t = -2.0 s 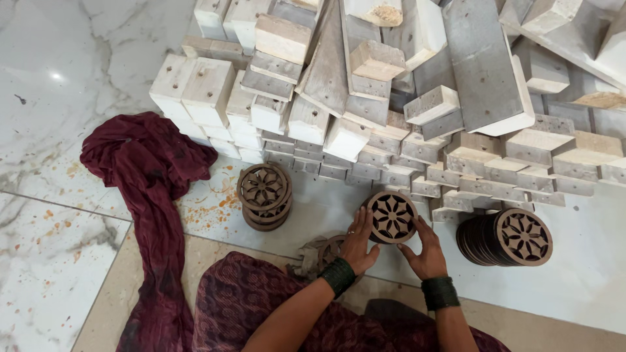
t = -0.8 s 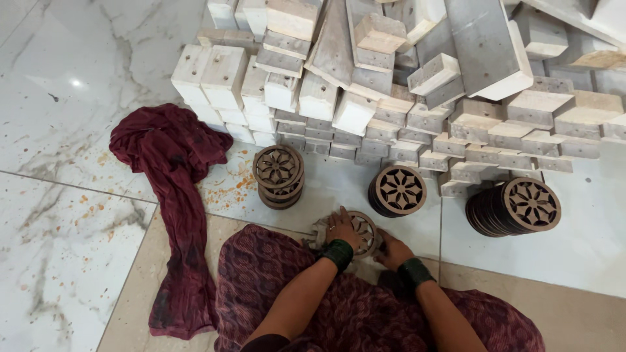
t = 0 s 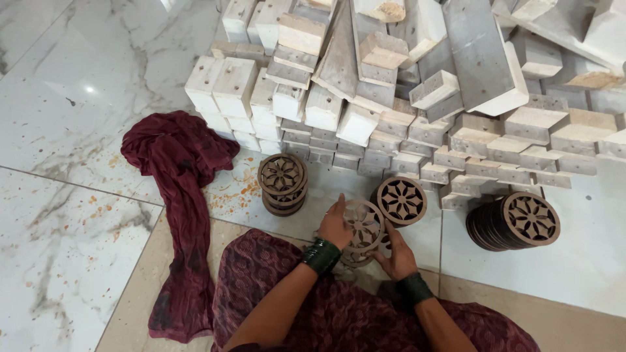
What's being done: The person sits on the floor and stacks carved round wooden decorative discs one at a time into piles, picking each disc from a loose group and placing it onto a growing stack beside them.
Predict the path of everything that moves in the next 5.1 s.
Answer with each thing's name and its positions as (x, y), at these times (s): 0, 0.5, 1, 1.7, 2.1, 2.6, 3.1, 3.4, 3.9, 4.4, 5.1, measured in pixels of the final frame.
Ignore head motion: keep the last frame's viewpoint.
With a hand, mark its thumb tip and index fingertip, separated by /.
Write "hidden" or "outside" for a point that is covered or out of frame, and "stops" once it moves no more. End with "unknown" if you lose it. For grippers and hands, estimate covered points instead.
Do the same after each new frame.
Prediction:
carved wooden disc: (360, 226) (364, 220) (395, 197) (397, 190) (398, 188) (399, 188) (400, 187) (400, 187) (400, 189) (400, 188) (398, 196)
left hand: (343, 222)/(341, 194) (341, 212)/(354, 189) (368, 201)/(368, 180) (368, 201)/(372, 179) (370, 201)/(374, 178) (373, 206)/(374, 181) (374, 205)/(375, 180) (376, 207)/(375, 180) (376, 208)/(375, 182) (376, 207)/(376, 182) (356, 218)/(352, 200)
right hand: (370, 254)/(387, 218) (369, 250)/(379, 226) (401, 229)/(413, 211) (401, 215)/(412, 193) (406, 210)/(418, 187) (408, 209)/(419, 184) (409, 208)/(420, 177) (408, 208)/(422, 176) (410, 208)/(424, 178) (410, 208)/(423, 177) (386, 232)/(384, 219)

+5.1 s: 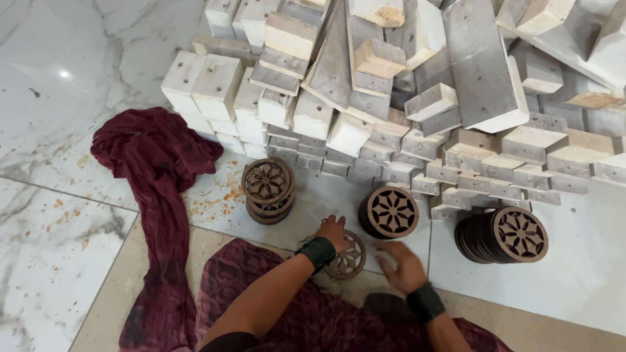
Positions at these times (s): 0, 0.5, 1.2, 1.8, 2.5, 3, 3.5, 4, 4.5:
carved wooden disc: (344, 256) (340, 260) (336, 252) (358, 229) (390, 209) stops
left hand: (347, 239)/(342, 217) (334, 255)/(324, 248) (324, 249)/(320, 227) (329, 228)/(334, 206) (362, 231)/(364, 193) stops
right hand: (380, 260)/(378, 245) (356, 286)/(361, 247) (345, 282)/(349, 261) (367, 265)/(373, 247) (401, 237)/(408, 219) (403, 230)/(410, 211) stops

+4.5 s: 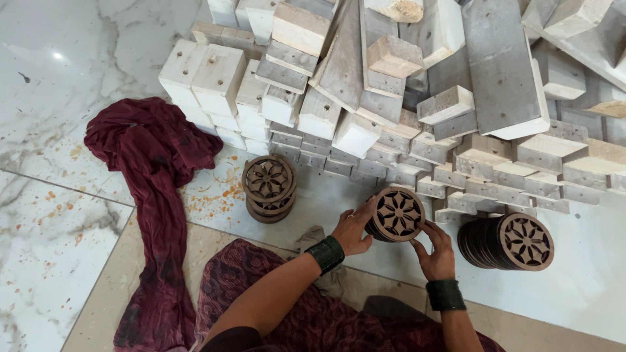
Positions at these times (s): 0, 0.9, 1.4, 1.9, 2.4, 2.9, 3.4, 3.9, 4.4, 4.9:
stack of carved wooden discs: (506, 242) (506, 242) (506, 242) (506, 242) (508, 243) (509, 240) (483, 254) (472, 255) (410, 280) (384, 294)
carved wooden disc: (526, 241) (526, 241) (526, 241) (526, 241) (526, 244) (526, 241) (496, 253) (481, 255) (417, 277) (390, 285)
left hand: (367, 237)/(373, 197) (365, 246)/(371, 206) (362, 235)/(353, 199) (346, 253)/(344, 222) (353, 249)/(351, 220) (358, 247)/(356, 217) (352, 250)/(351, 221) (352, 252)/(352, 219) (351, 264)/(350, 235) (362, 269)/(361, 253)
right hand: (412, 242)/(419, 223) (410, 246)/(425, 223) (418, 246)/(434, 223) (569, 252)/(603, 251) (579, 243)/(558, 241) (565, 229)/(545, 225) (529, 242)/(510, 240) (510, 237)/(493, 232) (432, 261)/(421, 251) (407, 277)/(399, 267)

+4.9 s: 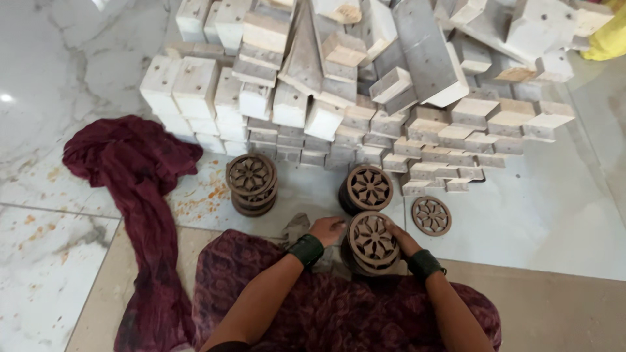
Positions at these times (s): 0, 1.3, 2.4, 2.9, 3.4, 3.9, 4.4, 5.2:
carved wooden disc: (374, 240) (373, 246) (359, 191) stops
carved wooden disc: hidden hidden (369, 249) (369, 249) (369, 249) (369, 249) (368, 248) (377, 236)
left hand: (347, 223)/(344, 213) (353, 241)/(348, 217) (352, 248)/(350, 223) (352, 249)/(351, 225) (352, 247)/(351, 223) (351, 249)/(349, 223) (352, 242)/(351, 224) (344, 232)/(345, 222)
right hand: (384, 215)/(378, 217) (360, 267)/(394, 235) (347, 206)/(382, 173) (346, 206)/(380, 171) (347, 206)/(379, 170) (354, 209)/(389, 177) (357, 274)/(387, 231) (364, 258)/(397, 218)

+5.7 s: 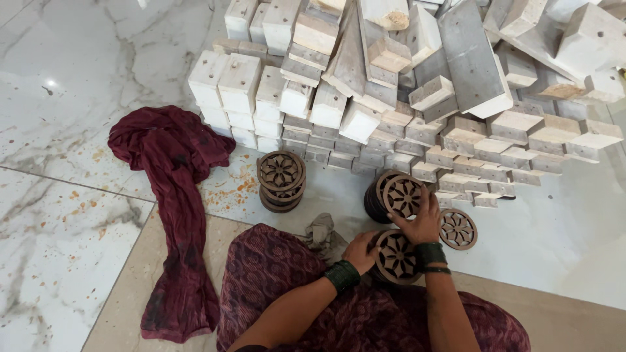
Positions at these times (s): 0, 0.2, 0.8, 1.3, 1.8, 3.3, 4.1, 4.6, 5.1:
carved wooden disc: (405, 198) (402, 192) (399, 191) (398, 190) (396, 188) (396, 188) hidden hidden hidden
carved wooden disc: (399, 256) (399, 256) (399, 256) (399, 256) (399, 256) (410, 204) (399, 190) stops
right hand: (387, 214)/(426, 180) (384, 209)/(421, 175) (381, 207)/(417, 172) (379, 207)/(416, 173) (398, 244)/(433, 212) (392, 221)/(428, 186) (383, 206)/(416, 169) (382, 205)/(415, 168) (391, 264)/(421, 225)

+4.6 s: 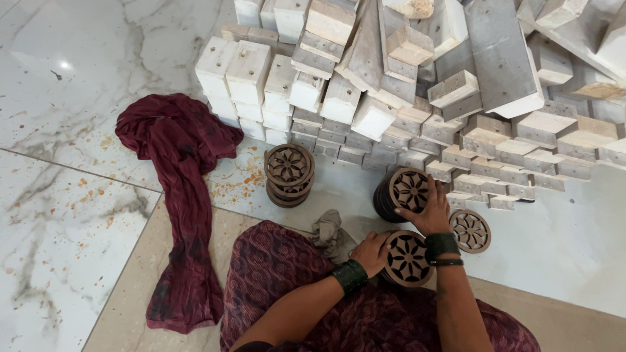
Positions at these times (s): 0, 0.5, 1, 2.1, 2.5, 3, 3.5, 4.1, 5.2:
carved wooden disc: (409, 258) (409, 258) (406, 260) (415, 197) (414, 192) (413, 192) (411, 190) (415, 195) (415, 195)
carved wooden disc: hidden hidden hidden (408, 259) (408, 259) (408, 259) (408, 259) (408, 259) (429, 250)
left hand: (388, 245)/(389, 234) (381, 249)/(389, 233) (380, 251)/(388, 236) (382, 249)/(390, 237) (382, 247)/(389, 234) (382, 249)/(391, 236) (381, 247)/(389, 234) (380, 250)/(389, 235) (377, 256)/(388, 238)
right hand: (393, 209)/(431, 170) (399, 271)/(434, 232) (387, 284)/(420, 242) (397, 218)/(434, 174) (396, 212)/(432, 167) (396, 213)/(430, 166) (393, 211)/(427, 166) (404, 266)/(441, 229) (410, 271)/(453, 234)

